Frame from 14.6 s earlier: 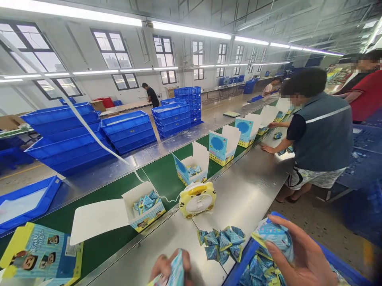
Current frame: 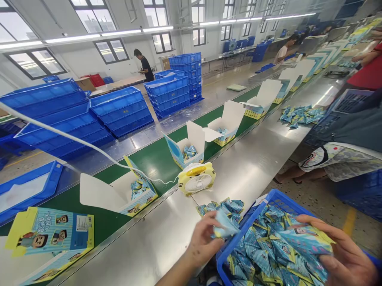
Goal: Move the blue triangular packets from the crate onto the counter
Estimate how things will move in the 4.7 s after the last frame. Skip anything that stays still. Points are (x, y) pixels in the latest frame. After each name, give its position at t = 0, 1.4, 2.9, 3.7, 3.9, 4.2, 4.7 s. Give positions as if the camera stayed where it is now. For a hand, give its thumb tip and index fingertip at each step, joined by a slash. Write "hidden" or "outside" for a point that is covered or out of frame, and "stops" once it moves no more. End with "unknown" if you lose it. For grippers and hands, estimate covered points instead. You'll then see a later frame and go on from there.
blue triangular packet: hidden hidden hidden hidden hidden (308, 275) (266, 229)
left hand: (234, 258)/(236, 241) (253, 281)/(254, 280) unknown

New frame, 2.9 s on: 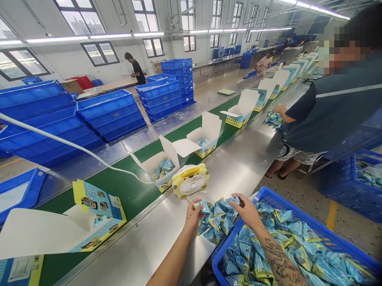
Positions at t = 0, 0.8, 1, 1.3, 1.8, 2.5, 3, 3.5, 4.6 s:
blue triangular packet: hidden hidden hidden (295, 267) (257, 225) hidden hidden hidden hidden
blue triangular packet: hidden hidden hidden hidden hidden hidden hidden (265, 220) (232, 216)

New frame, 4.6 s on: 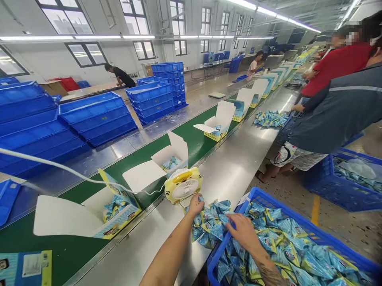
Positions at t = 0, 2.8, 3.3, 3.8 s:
blue triangular packet: hidden (247, 240) (245, 229) (247, 217)
right hand: (228, 224)/(226, 219) (245, 241)/(243, 230) (245, 226)/(243, 216) (249, 212)/(248, 203)

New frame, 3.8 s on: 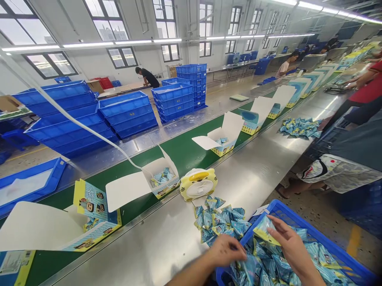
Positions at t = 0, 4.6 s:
left hand: (249, 263)/(245, 261) (221, 240)/(218, 231)

